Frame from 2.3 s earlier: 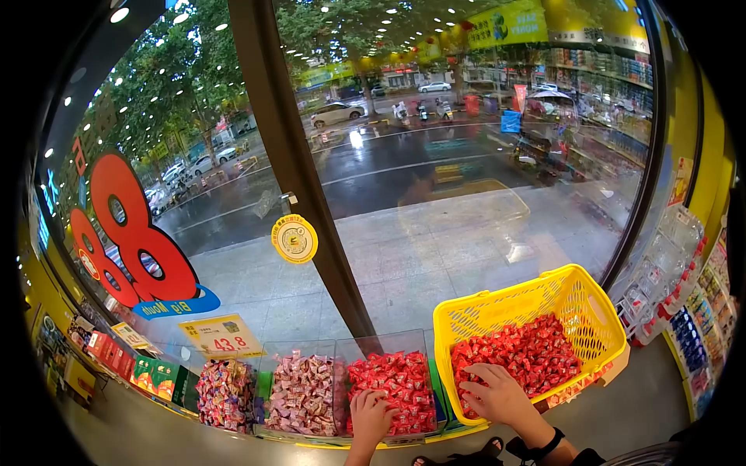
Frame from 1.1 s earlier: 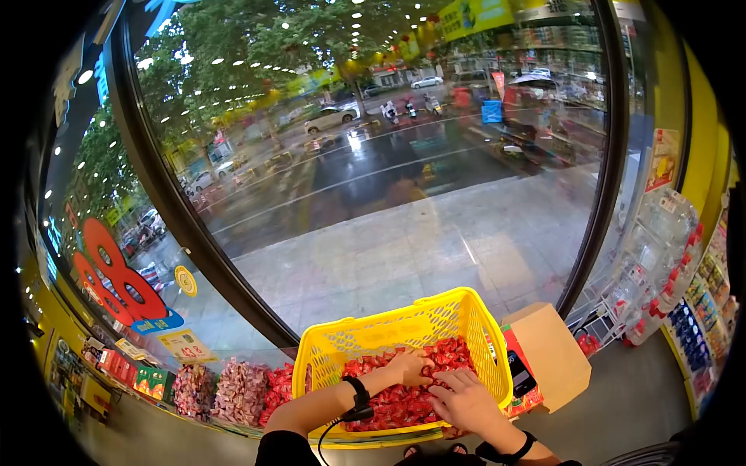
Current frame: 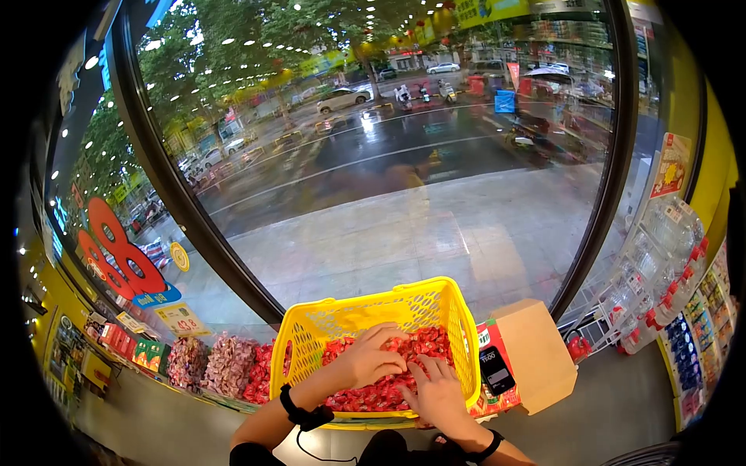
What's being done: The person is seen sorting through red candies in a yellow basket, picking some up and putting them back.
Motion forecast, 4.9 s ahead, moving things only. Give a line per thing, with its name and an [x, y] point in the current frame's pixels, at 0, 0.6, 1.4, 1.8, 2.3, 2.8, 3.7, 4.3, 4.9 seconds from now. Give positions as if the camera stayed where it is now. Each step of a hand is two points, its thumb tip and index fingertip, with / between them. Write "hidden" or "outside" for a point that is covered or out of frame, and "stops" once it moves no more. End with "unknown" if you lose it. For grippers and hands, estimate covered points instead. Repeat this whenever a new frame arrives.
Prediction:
red wrapped candy: [409, 363] [399, 378] [261, 375] hidden hidden hidden hidden hidden hidden
left hand: [399, 373]/[401, 367] [393, 394]/[398, 376] [264, 381]/[260, 370] [256, 371]/[251, 367] [250, 368]/[243, 366] [244, 354]/[237, 341] [320, 377]/[323, 356] [371, 364]/[378, 351] [374, 378]/[375, 363]
right hand: [403, 385]/[410, 368] [403, 394]/[401, 380] [269, 383]/[265, 372] [260, 375]/[261, 368] [263, 369]/[264, 364] [263, 369]/[263, 363] [348, 388]/[346, 372] [381, 367]/[386, 359] [390, 368]/[391, 363]

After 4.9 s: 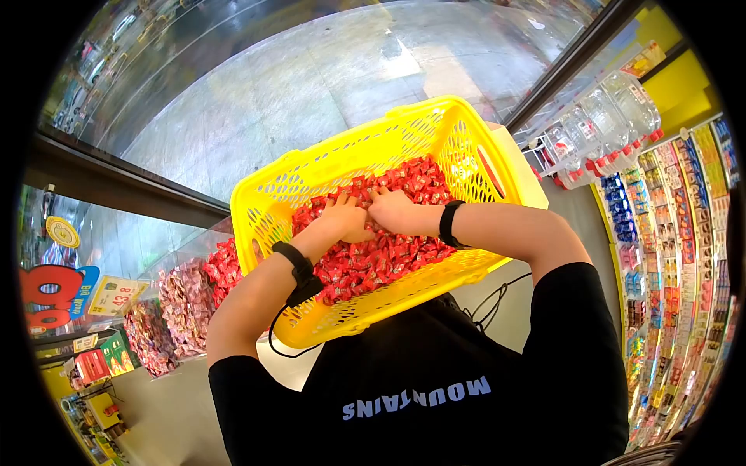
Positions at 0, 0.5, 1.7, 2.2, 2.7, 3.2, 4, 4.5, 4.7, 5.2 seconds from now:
red wrapped candy: hidden [371, 198] [313, 296] hidden hidden hidden hidden hidden hidden hidden
left hand: [372, 240]/[360, 220] [379, 219]/[373, 192] [305, 306]/[296, 297] [219, 316]/[210, 313] [221, 309]/[211, 296] [300, 320]/[292, 297] [394, 223]/[395, 197] [402, 247]/[391, 237] [400, 245]/[391, 239] [420, 245]/[412, 237]
right hand: [381, 221]/[378, 214] [381, 204]/[380, 194] [351, 299]/[338, 289] [317, 275]/[312, 265] [324, 269]/[319, 258] [339, 286]/[328, 274] [432, 246]/[430, 234] [430, 246]/[431, 235] stops

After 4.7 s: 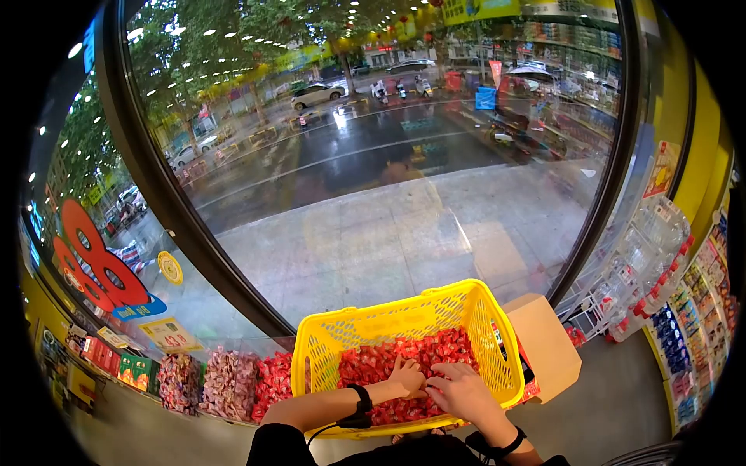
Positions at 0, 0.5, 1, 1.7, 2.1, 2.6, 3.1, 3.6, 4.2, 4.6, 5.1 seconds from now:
red wrapped candy: hidden [432, 369] [411, 392] [289, 419] [271, 418] hidden hidden hidden hidden hidden hidden
left hand: [423, 395]/[417, 390] [424, 388]/[420, 382] [403, 396]/[401, 385] [286, 425]/[284, 416] [272, 426]/[269, 414] [270, 407]/[267, 403] [273, 402]/[269, 389] [377, 375]/[380, 357] [391, 395]/[394, 381] [402, 393]/[403, 375] [390, 396]/[390, 382]
right hand: [429, 391]/[431, 383] [429, 393]/[434, 380] [414, 397]/[419, 386] [288, 429]/[292, 415] [274, 426]/[275, 417] [285, 422]/[282, 409] [309, 416]/[306, 403] [384, 366]/[390, 356] [418, 386]/[414, 379] [405, 383]/[407, 368] [400, 390]/[399, 380]

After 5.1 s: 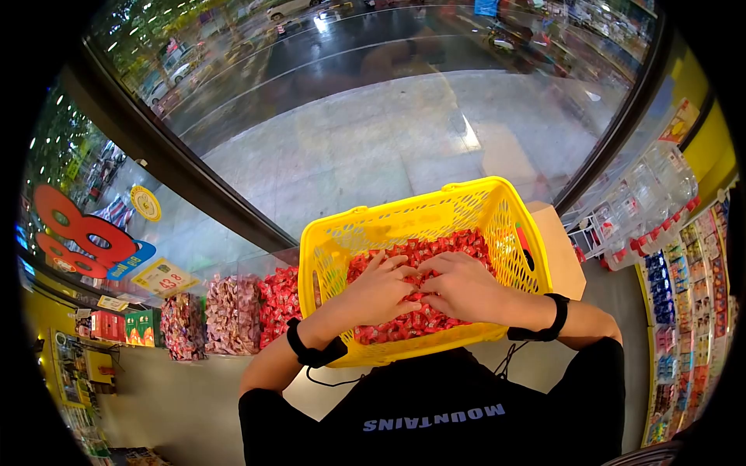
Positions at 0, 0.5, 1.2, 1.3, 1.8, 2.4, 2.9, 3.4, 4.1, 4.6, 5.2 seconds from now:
red wrapped candy: [416, 294] [433, 315] hidden hidden hidden hidden hidden hidden hidden hidden hidden
red wrapped candy: hidden hidden hidden hidden hidden hidden hidden hidden [472, 300] [386, 331] [302, 342]
left hand: [415, 311]/[412, 294] [428, 329]/[423, 312] [297, 318]/[290, 316] [288, 320]/[282, 317] [301, 320]/[295, 307] [374, 345]/[376, 327] [452, 271]/[452, 253] [441, 309]/[443, 293] [467, 310]/[464, 294] [380, 338]/[384, 323] [305, 349]/[297, 335]
right hand: [428, 306]/[427, 293] [448, 323]/[447, 314] [400, 342]/[398, 329] [383, 347]/[383, 336] [388, 331]/[388, 321] [411, 338]/[409, 325] [476, 309]/[477, 299] [478, 307]/[480, 297] [478, 307]/[481, 293] [395, 336]/[395, 325] [308, 347]/[304, 340]

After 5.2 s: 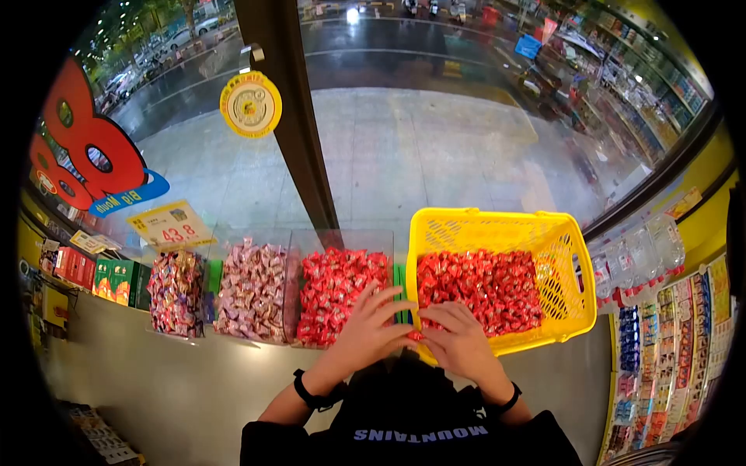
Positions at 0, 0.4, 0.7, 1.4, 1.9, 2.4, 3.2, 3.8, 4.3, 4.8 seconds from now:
red wrapped candy: hidden hidden hidden hidden hidden [460, 318] [413, 327] hidden hidden hidden
left hand: [410, 344]/[410, 328] [349, 310]/[341, 303] [387, 298]/[380, 278] [449, 298]/[453, 278] [449, 296]/[451, 282] [470, 332]/[472, 306] [409, 333]/[413, 318] [378, 327]/[368, 314] [462, 319]/[468, 296] [545, 296]/[550, 278]
right hand: [424, 342]/[423, 334] [435, 329]/[432, 316] [456, 320]/[455, 306] [470, 298]/[469, 284] [461, 308]/[458, 297] [471, 325]/[469, 312] [435, 336]/[438, 317] [459, 337]/[462, 312] [526, 328]/[532, 310] [561, 313]/[566, 298]

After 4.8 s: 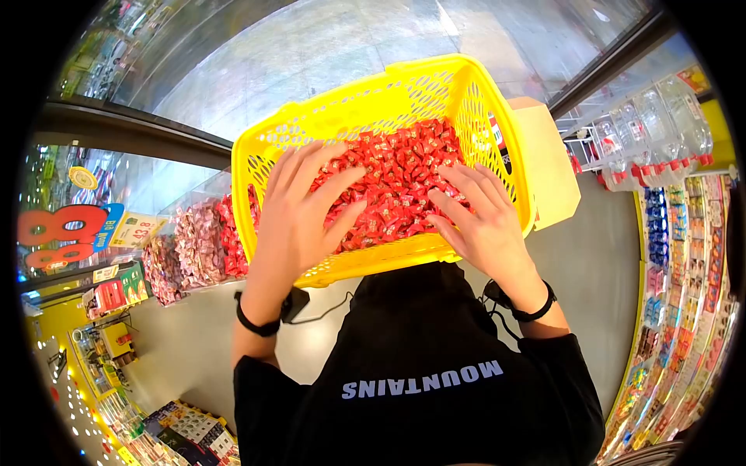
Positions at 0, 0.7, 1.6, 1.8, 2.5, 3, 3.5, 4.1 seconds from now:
red wrapped candy: hidden hidden [430, 231] [411, 243] [263, 259] hidden hidden hidden
left hand: [357, 202]/[357, 173] [392, 189]/[392, 180] [412, 242]/[433, 222] [391, 252]/[408, 232] [261, 268]/[249, 257] [282, 248]/[273, 235] [228, 244]/[215, 230] [359, 193]/[363, 163]
right hand: [436, 217]/[436, 194] [438, 209]/[441, 192] [433, 242]/[431, 219] [418, 253]/[416, 233] [299, 265]/[284, 249] [302, 245]/[295, 234] [298, 249]/[290, 238] [383, 192]/[388, 175]

